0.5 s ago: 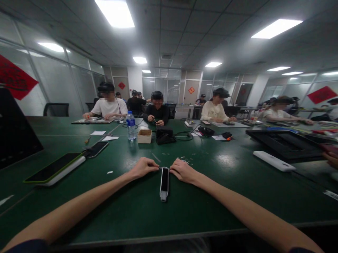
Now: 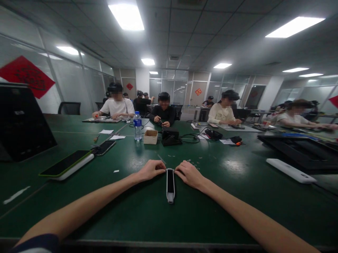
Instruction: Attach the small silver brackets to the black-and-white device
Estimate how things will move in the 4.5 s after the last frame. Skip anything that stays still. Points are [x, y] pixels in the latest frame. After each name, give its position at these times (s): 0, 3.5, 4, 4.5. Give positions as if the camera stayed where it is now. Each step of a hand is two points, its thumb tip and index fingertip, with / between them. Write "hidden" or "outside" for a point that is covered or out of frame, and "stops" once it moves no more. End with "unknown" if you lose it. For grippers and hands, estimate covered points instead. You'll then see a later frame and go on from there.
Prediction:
left hand: [165, 172]/[165, 171] [161, 147]/[160, 141] [147, 160]/[147, 154] [146, 161]/[147, 155]
right hand: [175, 172]/[175, 172] [215, 146]/[222, 144] [215, 145]/[227, 142] [216, 145]/[227, 143]

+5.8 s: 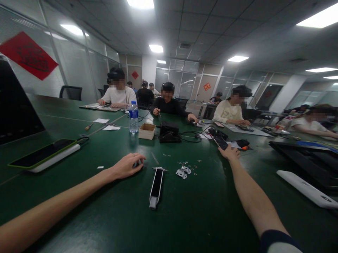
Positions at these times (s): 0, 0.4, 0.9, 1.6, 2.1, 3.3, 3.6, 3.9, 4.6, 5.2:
left hand: [143, 165]/[146, 161] [153, 171]/[156, 169] stops
right hand: [219, 147]/[230, 145] [216, 151]/[219, 146] [177, 171]/[174, 167] [210, 150]/[213, 147] [219, 149]/[231, 148] [190, 167]/[189, 168] [192, 167]/[190, 168] [192, 168]/[190, 169] [189, 168]/[190, 168] [205, 146]/[208, 144]

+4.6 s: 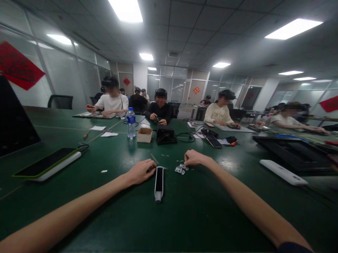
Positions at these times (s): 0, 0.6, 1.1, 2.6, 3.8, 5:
black smartphone: [213, 141] [213, 141] [211, 141] [224, 158] [225, 161] [225, 161]
right hand: [187, 165]/[187, 165] [200, 145]/[202, 143] [212, 146]/[221, 145] [222, 161]/[235, 158] [196, 159]/[193, 158] [176, 166]/[175, 166]

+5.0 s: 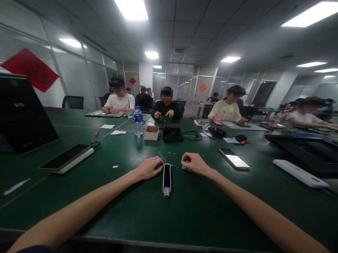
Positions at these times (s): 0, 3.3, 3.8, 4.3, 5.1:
left hand: [162, 166]/[163, 166] [145, 136]/[147, 116] [163, 165]/[165, 164] stops
right hand: [183, 162]/[182, 162] [222, 128]/[215, 124] [175, 165]/[173, 163] [174, 168]/[172, 166] [173, 167]/[172, 166]

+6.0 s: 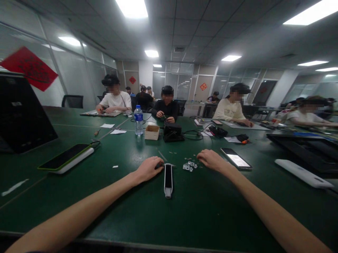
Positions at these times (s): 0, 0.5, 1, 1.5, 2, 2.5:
right hand: [201, 158]/[198, 159] [200, 163]/[200, 165] [177, 165]/[177, 166] [176, 166]/[176, 166] stops

